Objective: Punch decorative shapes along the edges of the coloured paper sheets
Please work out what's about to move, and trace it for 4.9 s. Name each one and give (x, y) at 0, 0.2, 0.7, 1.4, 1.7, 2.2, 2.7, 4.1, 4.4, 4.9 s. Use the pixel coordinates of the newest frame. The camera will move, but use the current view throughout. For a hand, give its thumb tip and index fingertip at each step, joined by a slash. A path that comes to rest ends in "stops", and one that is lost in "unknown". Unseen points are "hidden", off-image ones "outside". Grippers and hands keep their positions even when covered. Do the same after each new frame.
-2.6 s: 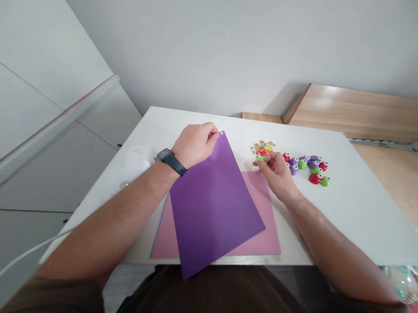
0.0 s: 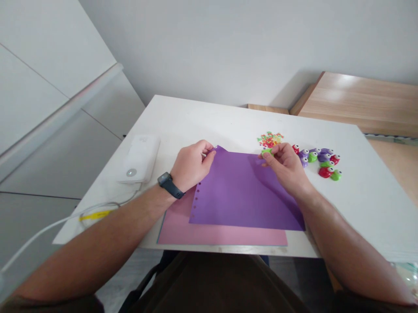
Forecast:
purple paper sheet: (245, 191) (247, 192) (247, 200) (248, 203) (249, 205) stops
green frog-shaped paper punch: (266, 152) (265, 152) (263, 154) (257, 158) (256, 158) (254, 160) (253, 160) (253, 162) stops
left hand: (215, 153)/(214, 152) (217, 156)/(217, 156) (220, 160)/(220, 159) (222, 155)/(221, 162) (224, 157)/(222, 164) (226, 168)/(228, 168) (226, 161)/(225, 165) (214, 158)/(213, 148) (218, 164)/(220, 154) (220, 163)/(221, 149)
right hand: (264, 153)/(272, 153) (264, 153)/(272, 154) (260, 156)/(269, 155) (253, 164)/(264, 157) (252, 166)/(261, 155) (251, 167)/(259, 156) (250, 167)/(259, 157) (249, 168)/(257, 158) stops

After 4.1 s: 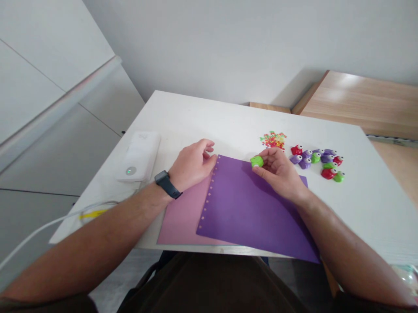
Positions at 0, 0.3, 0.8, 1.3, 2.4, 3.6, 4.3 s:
green frog-shaped paper punch: (257, 162) (255, 163) (255, 163) (246, 154) (235, 157) stops
left hand: (216, 157)/(215, 147) (220, 164)/(222, 153) (223, 163)/(223, 148) (228, 162)/(226, 152) (228, 163)/(227, 153) stops
right hand: (253, 168)/(261, 158) (251, 169)/(258, 159) (250, 169)/(258, 159) (243, 164)/(248, 148) (235, 166)/(231, 152) (234, 167)/(229, 157) (234, 167)/(230, 159)

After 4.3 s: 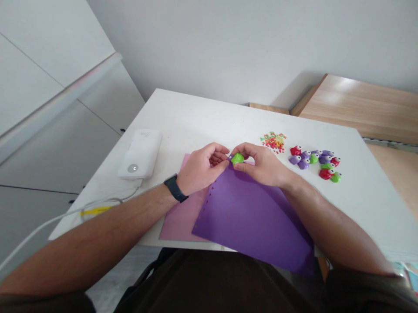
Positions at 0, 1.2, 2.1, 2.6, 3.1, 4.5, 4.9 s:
left hand: (231, 163)/(229, 154) (233, 166)/(231, 161) (232, 162)/(230, 162) (241, 175)/(234, 160) (240, 174)/(235, 163) (231, 163)/(231, 162) (227, 159)/(228, 162)

